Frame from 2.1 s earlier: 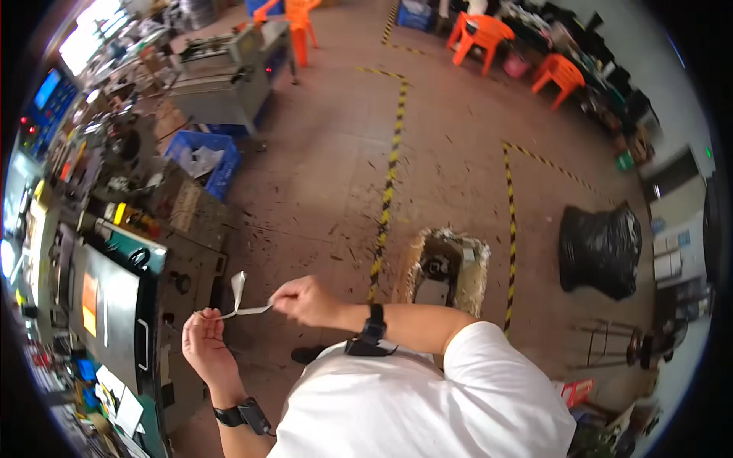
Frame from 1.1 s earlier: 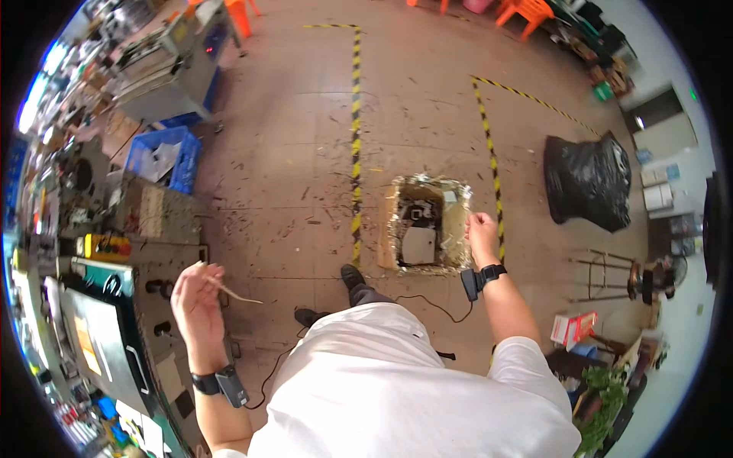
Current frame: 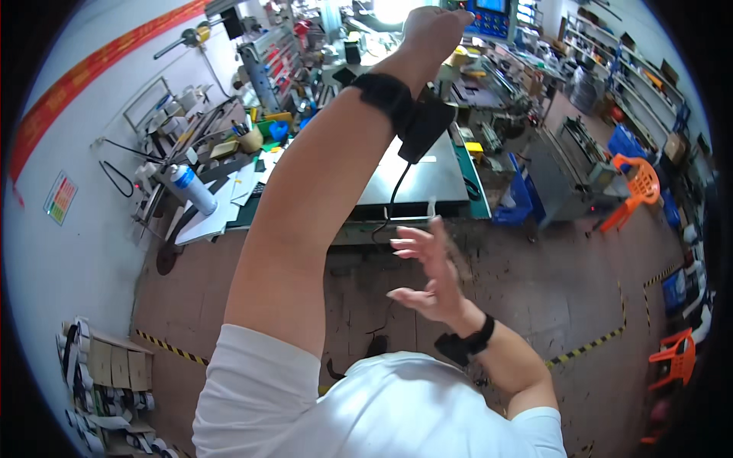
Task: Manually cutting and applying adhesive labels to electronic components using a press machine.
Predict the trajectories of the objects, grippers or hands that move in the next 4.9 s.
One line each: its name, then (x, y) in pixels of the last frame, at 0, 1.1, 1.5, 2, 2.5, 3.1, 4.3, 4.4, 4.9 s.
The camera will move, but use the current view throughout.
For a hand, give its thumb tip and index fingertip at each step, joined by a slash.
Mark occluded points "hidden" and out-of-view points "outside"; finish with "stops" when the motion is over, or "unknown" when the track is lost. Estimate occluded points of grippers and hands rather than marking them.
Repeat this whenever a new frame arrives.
tan adhesive tape strip: (450, 248) (161, 393) (307, 329) (555, 308) (669, 175) (527, 159) (425, 142) (416, 130) (416, 79)
left hand: (463, 8)/(464, 32) (337, 78)/(336, 86) (425, 157)/(426, 161) (422, 145)/(422, 152) (413, 153)/(414, 160) (522, 143)/(532, 148) (422, 140)/(423, 147) (421, 135)/(420, 141) (419, 85)/(418, 94)
right hand: (393, 290)/(430, 218) (242, 402)/(118, 302) (381, 382)/(304, 297) (485, 395)/(492, 310) (647, 207)/(638, 230) (533, 164)/(527, 169) (412, 395)/(399, 381) (399, 407)/(382, 395) (373, 438)/(352, 418)

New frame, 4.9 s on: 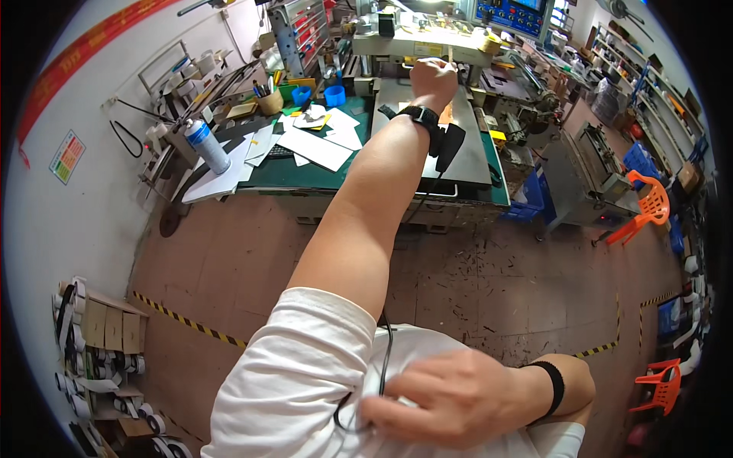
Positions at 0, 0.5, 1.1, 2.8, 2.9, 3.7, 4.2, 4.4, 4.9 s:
tan adhesive tape strip: (450, 58) (423, 39) (442, 116) (380, 340) (376, 337) (329, 317) (329, 312) stops
left hand: (453, 65)/(451, 73) (424, 52)/(421, 59) (440, 123)/(445, 131) (428, 91)/(439, 117) (430, 89)/(439, 116) (445, 87)/(424, 90) (436, 95)/(417, 91) (431, 75)/(412, 75) (383, 4)/(387, 20)
right hand: (385, 426)/(367, 403) (392, 405)/(381, 392) (400, 435)/(352, 432) (381, 342)/(383, 370) (377, 338)/(380, 367) (325, 315)/(357, 343) (331, 307)/(405, 325) (337, 308)/(381, 347) (360, 311)/(365, 344)

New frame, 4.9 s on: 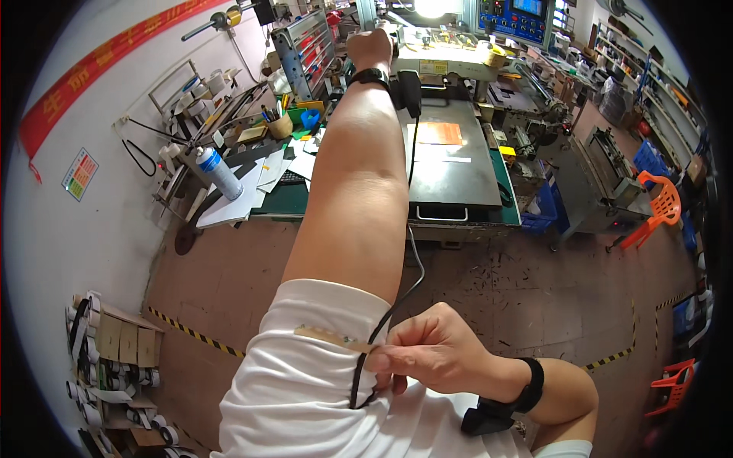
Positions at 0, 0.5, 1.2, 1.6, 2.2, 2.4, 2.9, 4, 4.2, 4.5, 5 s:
tan adhesive tape strip: (338, 340) (316, 361) (308, 335) stops
tan adhesive tape strip: (447, 159) (447, 159) (447, 159) (447, 159) (447, 159) (440, 159) (470, 186) (471, 276) (475, 283) (493, 274) (493, 272)
white backing paper strip: (449, 159) (449, 159) (449, 159) (449, 159) (449, 159) (440, 159) (470, 187) (468, 278) (471, 285) (492, 276) (492, 275)
left hand: (383, 24)/(388, 40) (374, 18)/(385, 31) (392, 35)/(398, 48) (493, 273)/(492, 273) (474, 187)/(468, 186) (415, 154)/(408, 151) (445, 195)/(444, 194) (479, 262)/(480, 266) (484, 270)/(484, 274) (484, 274)/(484, 272) (483, 277)/(488, 273)
right hand: (365, 349)/(372, 376) (340, 358)/(338, 376) (465, 251)/(460, 267) (574, 199)/(566, 208) (630, 238)/(619, 246) (600, 239)/(589, 253) (518, 231)/(519, 231) (487, 272)/(483, 273) (495, 270)/(488, 270) (496, 277)/(489, 278) (494, 277)/(487, 276)

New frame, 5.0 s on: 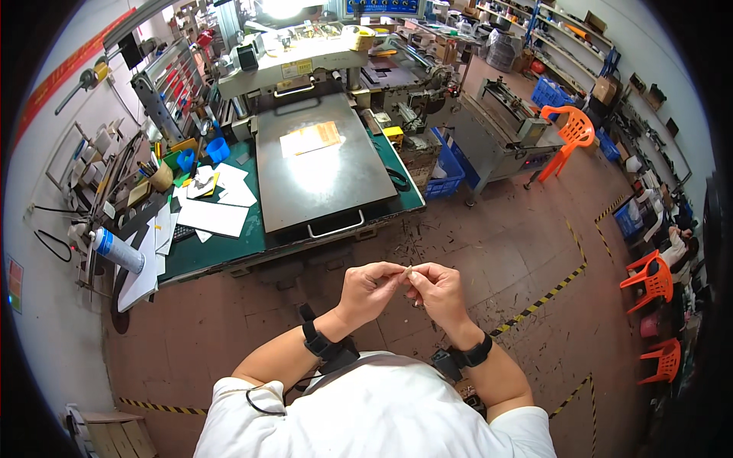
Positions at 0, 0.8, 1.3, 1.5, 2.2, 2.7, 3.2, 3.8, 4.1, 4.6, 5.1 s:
tan adhesive tape strip: (408, 273) (448, 303) (483, 346) (491, 352) (543, 334) (615, 321) (628, 366) (634, 401) (625, 401) (628, 337) (639, 279)
white backing paper strip: (409, 273) (476, 377) (508, 440) (495, 431) hidden hidden hidden hidden hidden hidden hidden
left hand: (400, 277)/(404, 271) (447, 275)/(452, 279) (495, 317)/(496, 321) (506, 326)/(505, 328) (562, 318)/(562, 319) (540, 378)/(560, 372) (511, 423)/(518, 419) outside outside outside outside
right hand: (411, 273)/(404, 274) (493, 394)/(488, 394) (516, 437)/(511, 442) (533, 419)/(529, 422) (548, 337)/(549, 329) (640, 313)/(635, 315) (657, 350)/(653, 351) (642, 400)/(639, 402) (631, 401)/(629, 403) (638, 334)/(635, 337) (649, 283)/(646, 284)

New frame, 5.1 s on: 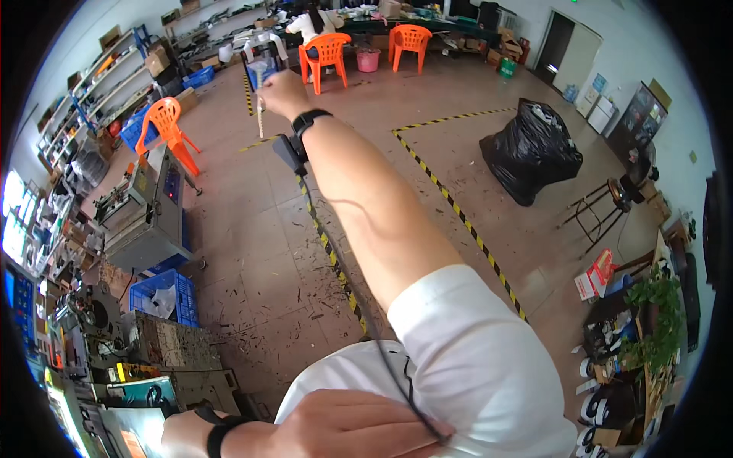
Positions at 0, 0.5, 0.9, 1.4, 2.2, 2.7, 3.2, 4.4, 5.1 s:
tan adhesive tape strip: (260, 108) (241, 214) (182, 283) (197, 348) (364, 373) (238, 358) (155, 295) (209, 312) outside
left hand: (428, 443)/(440, 434) (277, 397)/(285, 394) (176, 282)/(177, 283) (208, 355)/(214, 350) (363, 387)/(364, 371) (191, 346)/(188, 327) (139, 287)/(142, 284) (211, 323)/(223, 325) outside
right hand: (265, 94)/(267, 98) (242, 204)/(243, 208) (175, 264)/(175, 264) (240, 229)/(236, 233) (297, 228)/(291, 236) (282, 228)/(276, 237) (157, 276)/(143, 266) (205, 273)/(178, 265) (343, 427)/(345, 447)

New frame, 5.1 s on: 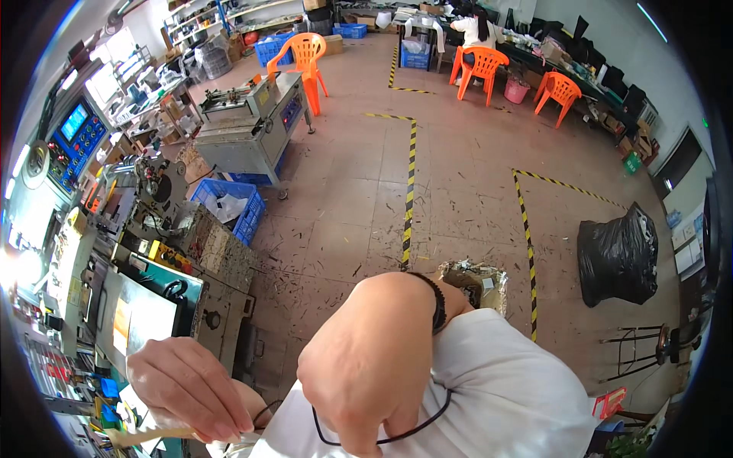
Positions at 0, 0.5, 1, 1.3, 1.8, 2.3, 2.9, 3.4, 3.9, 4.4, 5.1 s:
tan adhesive tape strip: (166, 434) (460, 376) (449, 390) (467, 407) (503, 415) (503, 427) (535, 423) (511, 418) (516, 438) (510, 443) (532, 394)
left hand: (217, 442)/(222, 430) (441, 394)/(434, 394) (442, 385)/(436, 386) (461, 403)/(458, 404) (483, 422)/(470, 437) (496, 428)/(461, 451) (521, 422)/(456, 436) (492, 406)/(472, 420) (480, 417)/(479, 420) (466, 394)/(473, 387) (396, 351)/(402, 351)
right hand: (388, 436)/(377, 453) (366, 323)/(364, 334) (393, 340)/(383, 353) (344, 268)/(305, 263) (347, 175)/(347, 175) (360, 192)/(364, 192) (368, 197)/(367, 195) (400, 168)/(401, 168) (430, 106)/(433, 110) (430, 86)/(427, 91) (410, 107)/(408, 114)

